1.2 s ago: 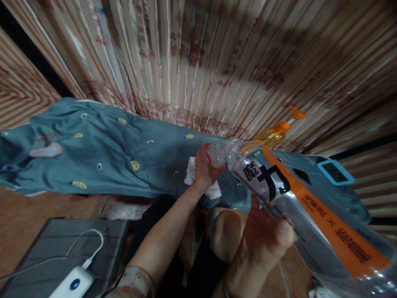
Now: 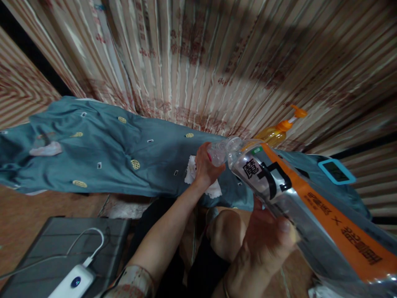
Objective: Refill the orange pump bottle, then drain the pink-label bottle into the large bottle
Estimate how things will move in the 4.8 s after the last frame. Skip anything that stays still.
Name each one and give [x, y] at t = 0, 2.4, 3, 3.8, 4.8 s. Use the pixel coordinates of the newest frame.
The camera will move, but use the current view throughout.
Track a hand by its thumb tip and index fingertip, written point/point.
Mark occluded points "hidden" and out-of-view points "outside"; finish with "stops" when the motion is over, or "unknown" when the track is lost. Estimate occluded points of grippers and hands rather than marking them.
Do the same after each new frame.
right hand: [277, 207]/[292, 185] [281, 208]/[292, 187] [283, 207]/[288, 195] [284, 207]/[295, 189] [287, 206]/[298, 191]

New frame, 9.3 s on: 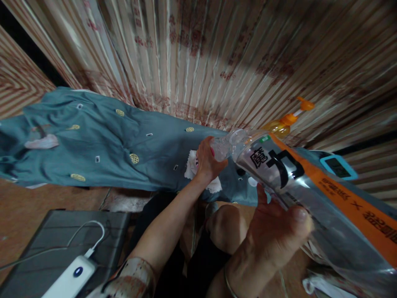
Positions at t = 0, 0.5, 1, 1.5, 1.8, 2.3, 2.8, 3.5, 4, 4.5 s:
large clear bottle with silver and orange label: [316, 202] [316, 202] [315, 200] [316, 188] [310, 181] [309, 182] [306, 187] [302, 191] [301, 188] [305, 188]

